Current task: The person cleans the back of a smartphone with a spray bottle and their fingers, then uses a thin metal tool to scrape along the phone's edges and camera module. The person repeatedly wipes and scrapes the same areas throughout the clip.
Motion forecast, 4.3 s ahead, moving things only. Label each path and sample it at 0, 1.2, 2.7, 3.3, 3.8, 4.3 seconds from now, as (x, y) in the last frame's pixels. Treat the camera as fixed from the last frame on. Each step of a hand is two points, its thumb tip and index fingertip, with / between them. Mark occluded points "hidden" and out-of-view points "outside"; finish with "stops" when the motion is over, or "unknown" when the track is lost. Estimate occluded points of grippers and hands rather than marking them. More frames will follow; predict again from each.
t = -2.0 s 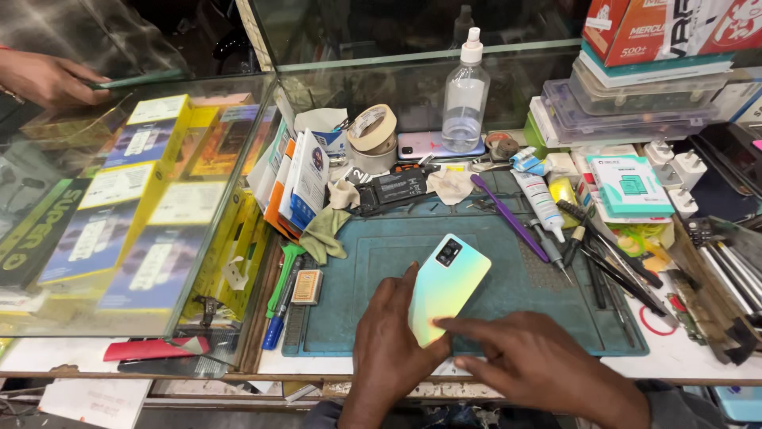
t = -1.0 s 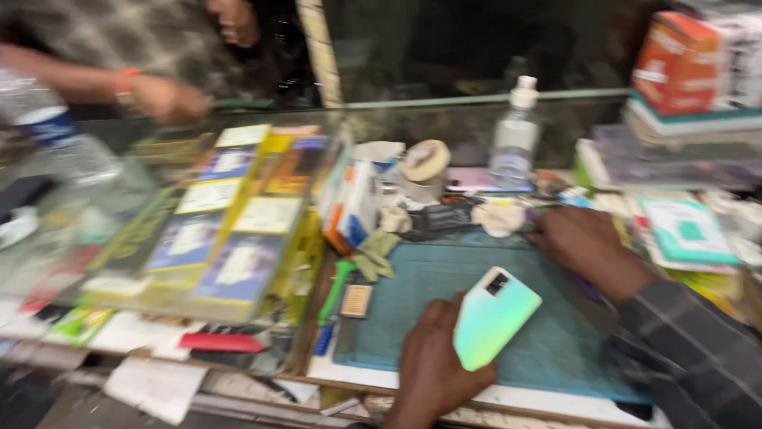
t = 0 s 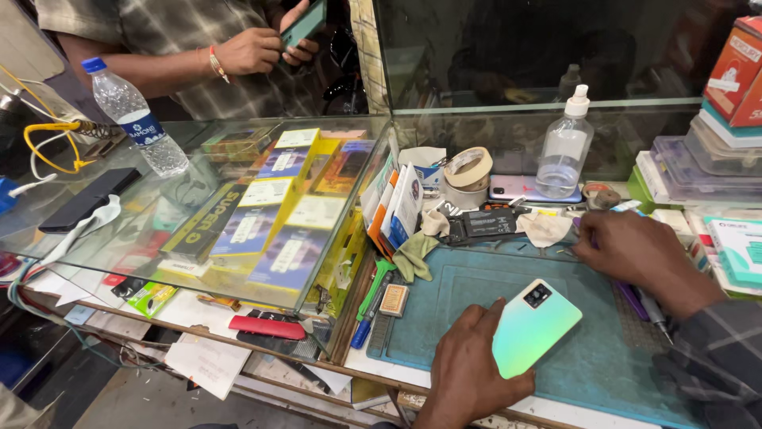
iridescent gold-green smartphone: (532, 327) (488, 303) (526, 323) (543, 353) (524, 311) (498, 334)
thin metal pin tool: (569, 250) (561, 305) (580, 289) (564, 313) (571, 293) (543, 335)
left hand: (523, 371)/(499, 298) (472, 325)/(501, 325) (514, 375)/(498, 288) (516, 389)/(537, 311) (511, 336)/(456, 246) (451, 300)/(463, 266)
right hand: (582, 250)/(590, 245) (572, 316)/(573, 306) (587, 299)/(573, 278) (568, 319)/(560, 317) (582, 298)/(571, 297) (567, 333)/(557, 337)

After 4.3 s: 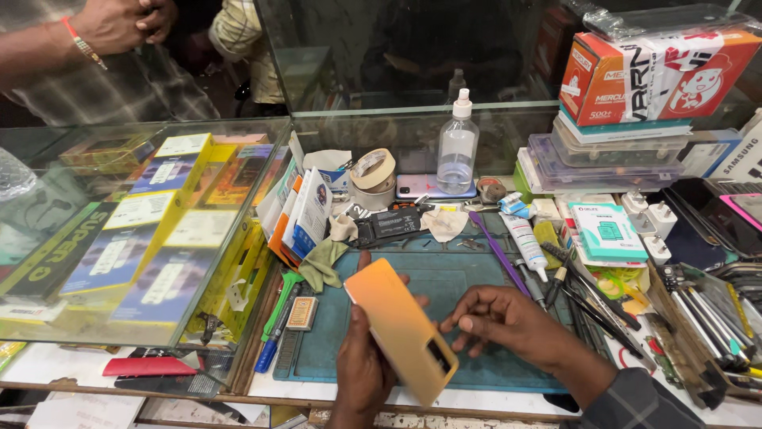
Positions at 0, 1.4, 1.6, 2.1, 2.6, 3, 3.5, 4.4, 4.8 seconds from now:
iridescent gold-green smartphone: (401, 331) (429, 390) (429, 388) (432, 387) (425, 375) (401, 370) (396, 357) (386, 364) (400, 388)
clear spray bottle with white nozzle: (457, 148) (457, 148) (457, 148) (457, 148) (457, 148) (457, 148) (457, 148) (509, 316) (493, 405)
thin metal pin tool: (445, 324) (434, 319) (434, 317) (430, 321) (436, 310) (459, 280) (463, 292) stops
left hand: (350, 304)/(365, 265) (407, 345)/(451, 354) (407, 344)/(451, 354) (411, 345)/(453, 366) (397, 332)/(452, 346) (361, 328)/(401, 304) (364, 300)/(406, 277) (348, 315)/(393, 284) (369, 359)/(402, 311)
right hand: (466, 319)/(459, 323) (448, 332)/(442, 317) (447, 330)/(442, 316) (447, 336)/(439, 322) (452, 320)/(443, 306) (468, 286)/(457, 274) (460, 154)/(492, 97) (551, 309)/(547, 177) (500, 405)/(479, 286)

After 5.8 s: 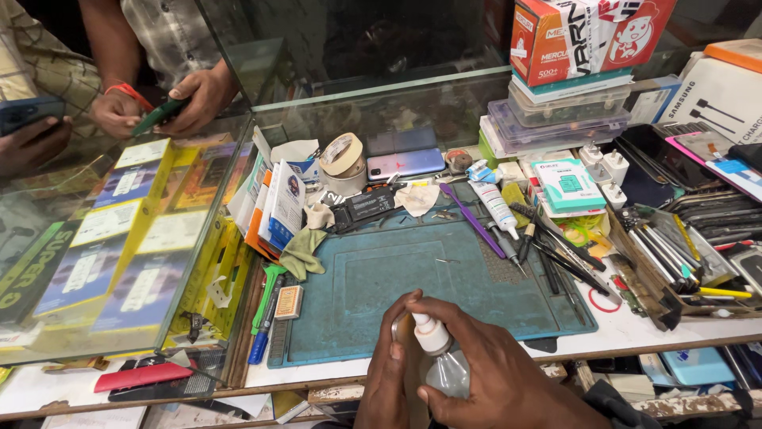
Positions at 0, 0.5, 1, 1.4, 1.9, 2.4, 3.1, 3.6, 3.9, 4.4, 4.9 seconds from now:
iridescent gold-green smartphone: (408, 372) (411, 350) (392, 337) (380, 327) (376, 330) (383, 339) (408, 361) (419, 373) (425, 379) (419, 378) (403, 382)
clear spray bottle with white nozzle: (449, 381) (445, 403) (458, 417) (472, 427) (485, 419) (494, 407) (494, 376) (505, 368) (504, 363) (498, 272) (417, 124)
left hand: (393, 339)/(414, 295) (379, 333)/(405, 288) (343, 321)/(367, 270) (323, 313)/(346, 263) (314, 314)/(339, 268) (320, 314)/(352, 271) (353, 318)/(393, 286) (366, 320)/(411, 290) (374, 322)/(420, 295) (370, 325)/(408, 295) (349, 336)/(388, 304)
right hand: (429, 393)/(419, 303) (425, 418)/(408, 331) outside/(417, 351) outside/(434, 366) outside/(446, 348) (468, 418)/(452, 334) (456, 379)/(439, 301) (447, 356)/(437, 283) (452, 350)/(437, 275) (458, 267)/(477, 172) (391, 122)/(422, 52)

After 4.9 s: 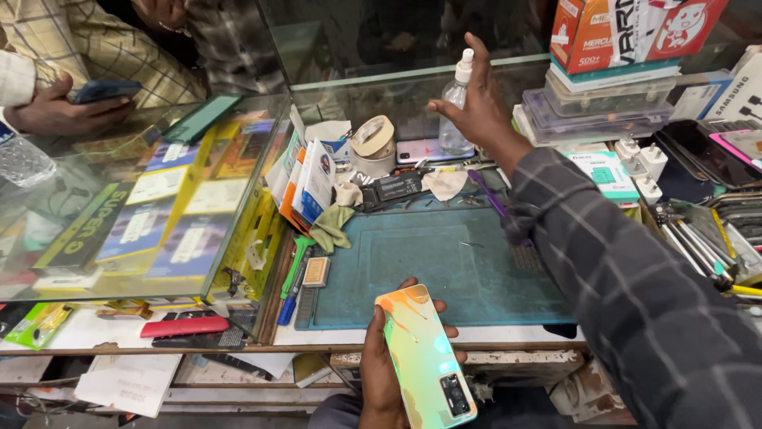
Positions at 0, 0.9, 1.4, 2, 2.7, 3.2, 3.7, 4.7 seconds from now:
iridescent gold-green smartphone: (425, 356) (442, 374) (441, 377) (443, 365) (395, 330) (393, 332) (416, 349) (439, 405)
clear spray bottle with white nozzle: (458, 110) (451, 125) stops
left hand: (376, 306)/(415, 282) (382, 316)/(451, 302) (365, 318)/(458, 309) (365, 311)/(442, 285) (338, 296)/(365, 266) (339, 304)/(356, 271) (364, 305)/(395, 274) (401, 353)/(437, 331)
right hand: (432, 106)/(472, 36) (481, 379)/(420, 303) (463, 421)/(406, 332) outside/(407, 379) outside/(424, 366) outside/(449, 352) (471, 424)/(436, 330) outside/(457, 345)

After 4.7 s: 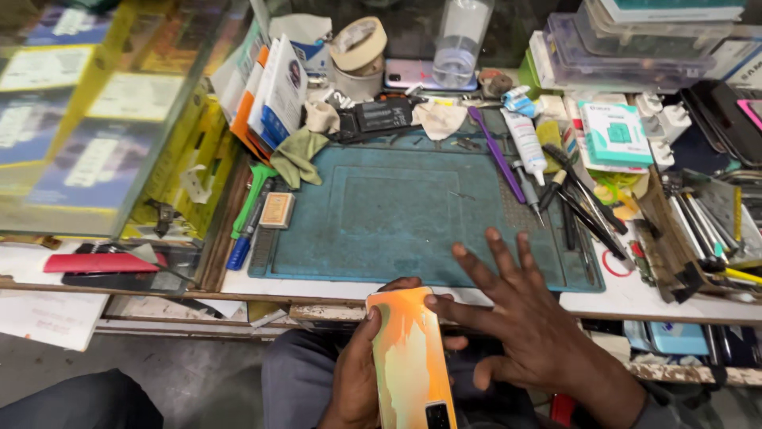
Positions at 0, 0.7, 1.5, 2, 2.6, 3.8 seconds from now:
iridescent gold-green smartphone: (411, 363) (414, 378) (419, 387) (421, 393) (418, 394) (383, 328)
left hand: (373, 307)/(415, 284) (376, 326)/(417, 299) (350, 331)/(426, 321) (333, 338)/(441, 323) (381, 312)/(433, 313) (309, 277)/(360, 243)
right hand: (474, 393)/(437, 302) outside/(413, 342) outside/(384, 353) outside/(384, 370) outside outside/(400, 414)

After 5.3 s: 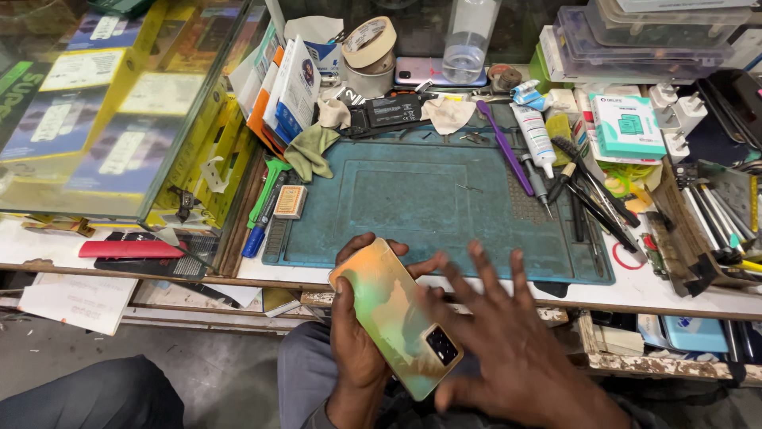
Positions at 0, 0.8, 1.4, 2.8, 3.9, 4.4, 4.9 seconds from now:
iridescent gold-green smartphone: (395, 318) (415, 351) (418, 361) (438, 393) (495, 394) (460, 366) (428, 320)
left hand: (337, 278)/(372, 238) (366, 298)/(409, 265) (373, 308)/(415, 272) (346, 345)/(441, 313) (459, 362)/(529, 382) (439, 380)/(470, 388) (362, 286)/(380, 276)
right hand: (437, 403)/(423, 293) (439, 394)/(433, 292) (432, 388)/(428, 285) outside/(409, 364) (497, 372)/(477, 338) (506, 335)/(497, 318) (488, 321)/(479, 292)

